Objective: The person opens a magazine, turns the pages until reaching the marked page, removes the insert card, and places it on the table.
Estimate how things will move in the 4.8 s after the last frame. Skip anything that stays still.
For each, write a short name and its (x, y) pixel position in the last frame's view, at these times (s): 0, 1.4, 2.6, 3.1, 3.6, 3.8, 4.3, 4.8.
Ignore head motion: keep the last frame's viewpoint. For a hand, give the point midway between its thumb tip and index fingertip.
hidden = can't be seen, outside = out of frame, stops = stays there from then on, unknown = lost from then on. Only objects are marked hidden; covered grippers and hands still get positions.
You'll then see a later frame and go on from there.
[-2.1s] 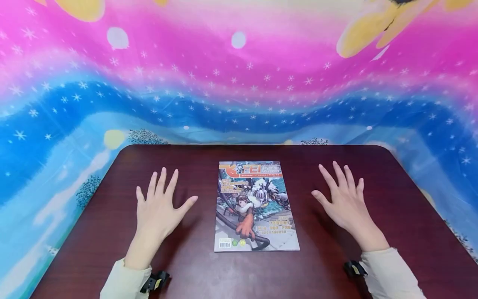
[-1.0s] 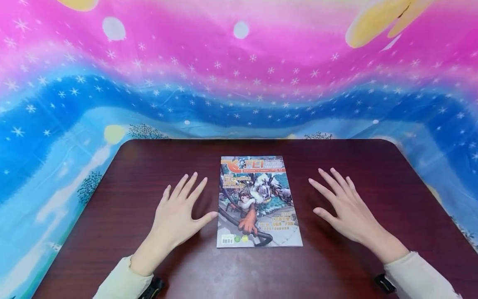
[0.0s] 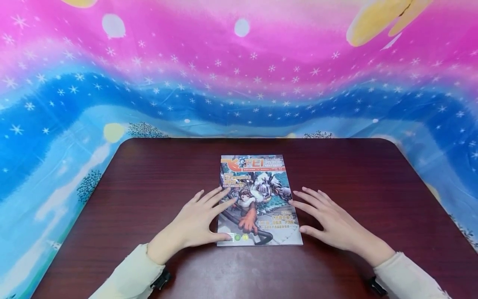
illustrated magazine: (258, 198) (258, 198) (257, 194) (257, 193) (256, 191) (257, 196) (246, 197) (230, 197)
left hand: (237, 219) (241, 230) (278, 222) (278, 220) (265, 207) (255, 198) (207, 187) (165, 199)
right hand: (297, 217) (290, 229) (284, 211) (282, 211) (287, 201) (288, 201) (291, 212) (290, 222)

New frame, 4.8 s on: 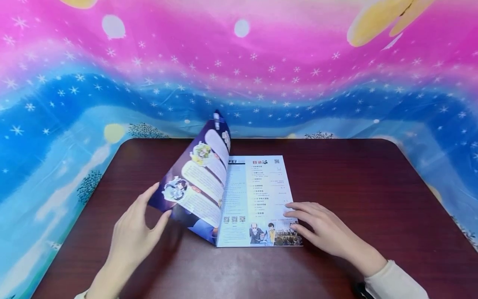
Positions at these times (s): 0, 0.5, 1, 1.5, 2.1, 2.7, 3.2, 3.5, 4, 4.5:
illustrated magazine: (230, 198) (223, 198) (220, 199) (220, 200) (221, 201) (220, 200) (220, 200) (221, 199) (221, 199) (222, 195)
left hand: (165, 199) (147, 212) (140, 223) (151, 233) (173, 226) (174, 227) (175, 227) (178, 224) (225, 218) (264, 216)
right hand: (290, 223) (294, 225) (295, 227) (296, 231) (295, 229) (295, 221) (292, 213) (289, 209) (282, 205) (276, 204)

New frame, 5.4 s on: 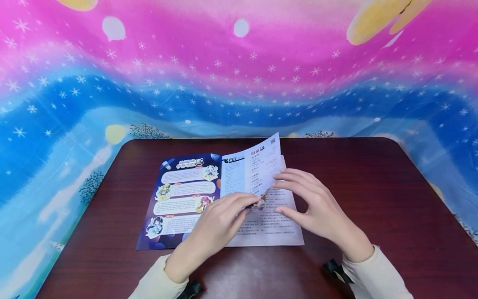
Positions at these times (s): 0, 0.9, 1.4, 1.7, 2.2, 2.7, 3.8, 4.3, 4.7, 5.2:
left hand: (257, 206) (193, 195) (165, 203) (154, 211) (155, 225) (162, 224) (170, 227) (176, 223) (214, 212) (262, 212)
right hand: (277, 198) (287, 218) (295, 225) (297, 229) (297, 230) (296, 230) (292, 215) (288, 207) (282, 205) (271, 199)

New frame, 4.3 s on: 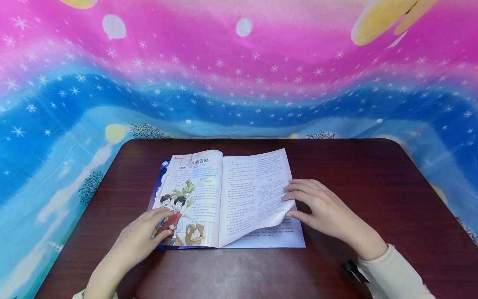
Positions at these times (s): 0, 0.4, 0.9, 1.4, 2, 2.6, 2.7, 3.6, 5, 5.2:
left hand: (176, 224) (215, 213) (263, 214) (266, 210) (249, 205) (208, 202) (202, 203) (166, 215) (164, 229) (164, 229)
right hand: (289, 209) (283, 207) (272, 201) (270, 200) (273, 195) (283, 207) (283, 209) (292, 225) (295, 230) (295, 230)

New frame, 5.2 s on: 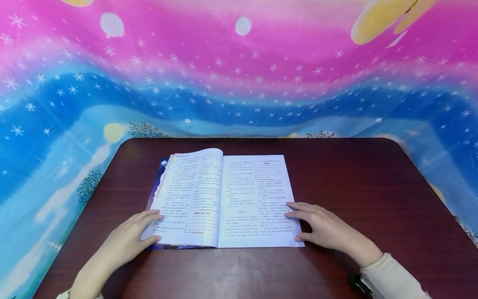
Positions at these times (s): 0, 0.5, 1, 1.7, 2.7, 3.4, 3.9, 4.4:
left hand: (163, 229) (163, 230) (163, 230) (177, 225) (254, 220) (253, 214) (225, 206) (195, 206)
right hand: (294, 230) (292, 225) (290, 217) (283, 207) (268, 204) (263, 201) (270, 203) (283, 211)

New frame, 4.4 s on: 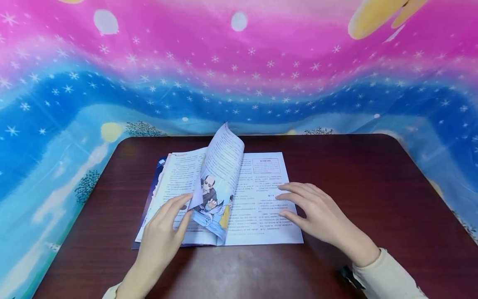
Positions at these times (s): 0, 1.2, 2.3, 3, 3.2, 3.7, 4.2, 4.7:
left hand: (193, 205) (157, 217) (167, 224) (166, 226) (166, 226) (165, 226) (181, 213) (232, 207)
right hand: (281, 208) (295, 227) (294, 226) (292, 222) (292, 218) (285, 207) (275, 197) (267, 194)

